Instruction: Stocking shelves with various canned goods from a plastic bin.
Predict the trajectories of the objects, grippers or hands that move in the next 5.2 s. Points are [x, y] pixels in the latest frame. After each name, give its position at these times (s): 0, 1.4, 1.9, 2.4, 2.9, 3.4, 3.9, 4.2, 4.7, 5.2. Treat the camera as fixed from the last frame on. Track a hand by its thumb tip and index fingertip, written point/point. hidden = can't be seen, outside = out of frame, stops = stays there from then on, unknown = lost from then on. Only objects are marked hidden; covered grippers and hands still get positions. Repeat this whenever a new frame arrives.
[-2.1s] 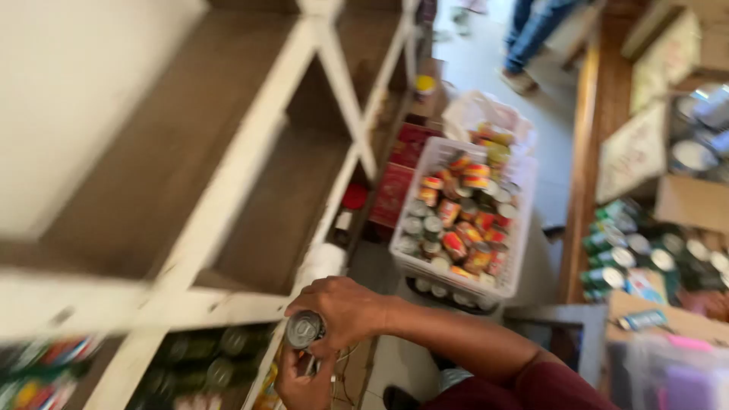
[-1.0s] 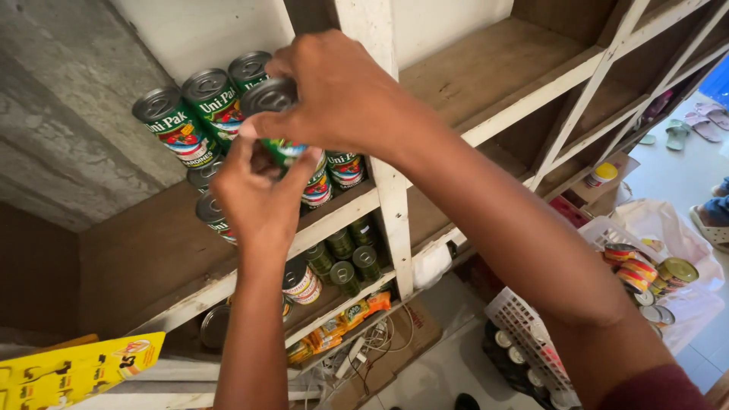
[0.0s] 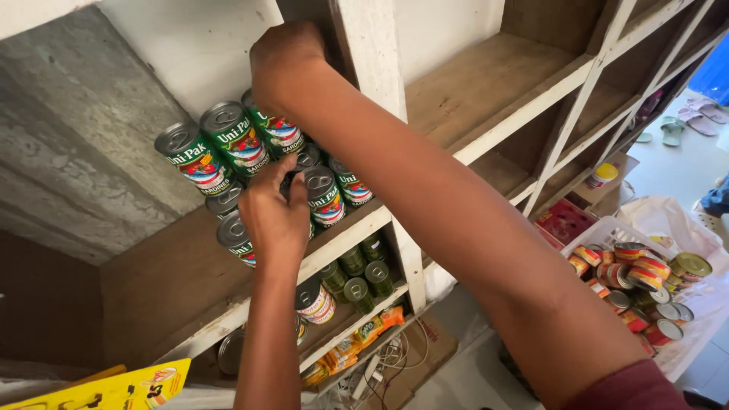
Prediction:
green Uni-Pak sardine can: hidden [313, 122] [313, 126] [320, 102] stops
green Uni-Pak sardine can: hidden hidden hidden hidden hidden [560, 284] [560, 284] [559, 282] [558, 278] [498, 287]
left hand: [297, 177]/[291, 156] [284, 134]/[269, 90] [278, 133]/[264, 110] [193, 120]/[198, 84] [361, 317]/[363, 306] [443, 353]/[445, 352] [492, 357]/[496, 357] [480, 370]/[484, 370] [480, 363]/[483, 363] [472, 338]/[455, 311]
right hand: [285, 99]/[283, 76] [296, 100]/[298, 83] [285, 82]/[287, 69] [331, 143]/[332, 136] [432, 331]/[432, 326] [530, 349]/[531, 348] [545, 295]/[561, 280] [533, 288]/[557, 283] [540, 279]/[563, 268] [496, 288]/[505, 258]

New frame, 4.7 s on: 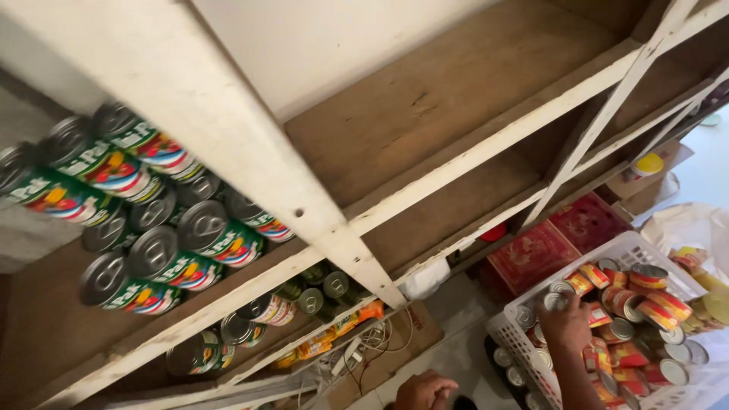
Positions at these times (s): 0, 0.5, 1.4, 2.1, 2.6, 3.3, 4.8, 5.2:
green Uni-Pak sardine can: [557, 303] [464, 333] outside outside [18, 236] [26, 242] [19, 243] [19, 243]
left hand: [446, 388]/[450, 387] [423, 386]/[411, 350] outside/[170, 400] outside [46, 264]/[4, 242] [55, 275]/[27, 246] [54, 299]/outside [259, 387]/[245, 372]
right hand: [536, 301]/[566, 293] [459, 338]/[479, 300] [198, 396]/[187, 363] outside outside [3, 285]/[12, 237] [69, 304]/[62, 231] [297, 376]/[297, 351]

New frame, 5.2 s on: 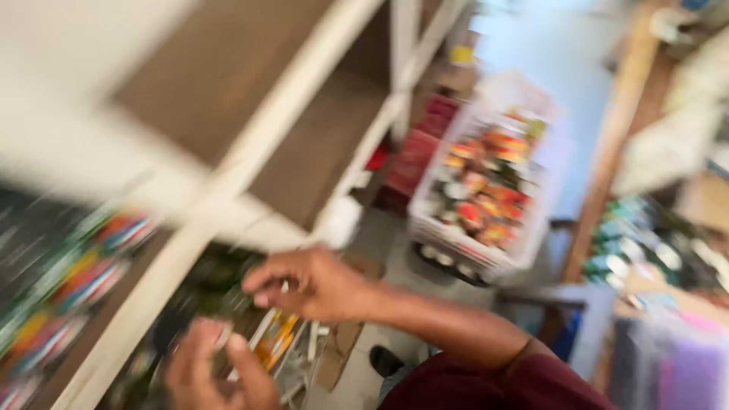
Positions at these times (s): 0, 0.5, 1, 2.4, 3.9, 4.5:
green Uni-Pak sardine can: hidden [466, 187] [461, 182] [411, 265] outside outside
left hand: [232, 333]/[211, 327] [432, 269]/[432, 261] [421, 274]/[420, 270] [396, 290]/[383, 256] outside outside
right hand: [260, 299]/[249, 279] [450, 245]/[449, 240] [455, 202]/[465, 177] [436, 286]/[410, 240] outside outside

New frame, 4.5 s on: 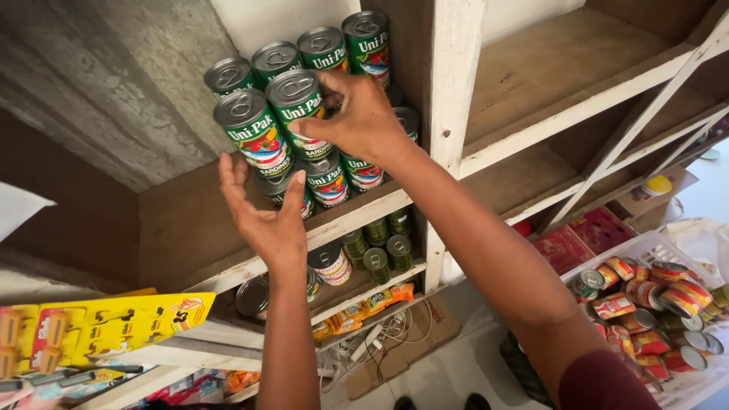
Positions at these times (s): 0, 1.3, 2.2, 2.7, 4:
green Uni-Pak sardine can: [301, 114] [301, 113] [299, 116] [288, 122] [288, 122]
left hand: [301, 177]/[226, 156] [302, 174]/[231, 155] [303, 177]/[237, 159] [338, 216]/[268, 197] [462, 373]/[461, 360]
right hand: [296, 129]/[299, 86] [306, 151]/[311, 97] [311, 153]/[309, 99] [390, 186]/[388, 142] [549, 309]/[557, 285]

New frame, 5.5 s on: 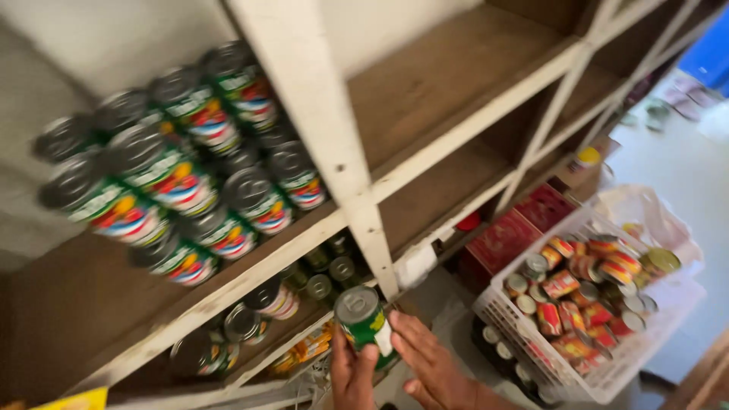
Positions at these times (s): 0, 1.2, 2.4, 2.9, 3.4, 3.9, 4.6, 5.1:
green Uni-Pak sardine can: [366, 326] [303, 301] [200, 193] [220, 170] [216, 158] [211, 153] [204, 147] [208, 143]
left hand: [375, 348]/[352, 309] [326, 328]/[265, 293] [254, 217]/[202, 185] [259, 189]/[209, 158] [266, 253]/[246, 215] [266, 243]/[242, 203] [269, 256]/[252, 214] [288, 254]/[271, 213]
right hand: [410, 379]/[393, 332] [305, 326]/[300, 273] [158, 193]/[185, 113] [196, 135]/[214, 120] [204, 127]/[217, 118] [199, 146]/[182, 91] [214, 173]/[221, 113] [270, 192]/[247, 126]

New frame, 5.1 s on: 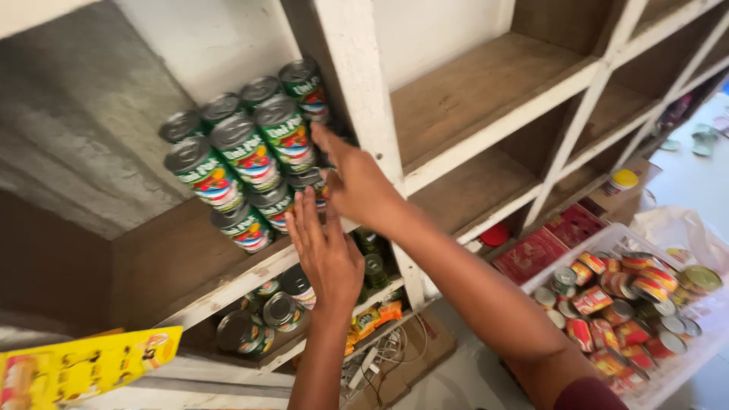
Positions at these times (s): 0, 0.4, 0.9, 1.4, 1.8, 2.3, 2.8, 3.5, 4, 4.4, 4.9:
green Uni-Pak sardine can: hidden hidden [543, 273] [543, 273] [544, 275] [570, 301] [483, 335] [396, 303] [367, 298] [353, 322] [359, 305]
left hand: [338, 231]/[327, 194] [434, 290]/[426, 266] [479, 365]/[484, 361] [464, 378]/[467, 368] [462, 385]/[469, 384] [478, 364]/[478, 359] [487, 343]/[478, 314] [406, 324]/[404, 300] [378, 325]/[371, 287] [358, 352]/[348, 292] [353, 332]/[335, 278]
right hand: [329, 176]/[316, 124] [433, 273]/[428, 251] [542, 342]/[540, 333] [563, 279]/[586, 252] [559, 283]/[568, 258] [576, 294]/[608, 285] [518, 325]/[517, 303] [452, 311]/[453, 289] [427, 338]/[424, 306] [384, 337]/[383, 284] [391, 342]/[383, 310]

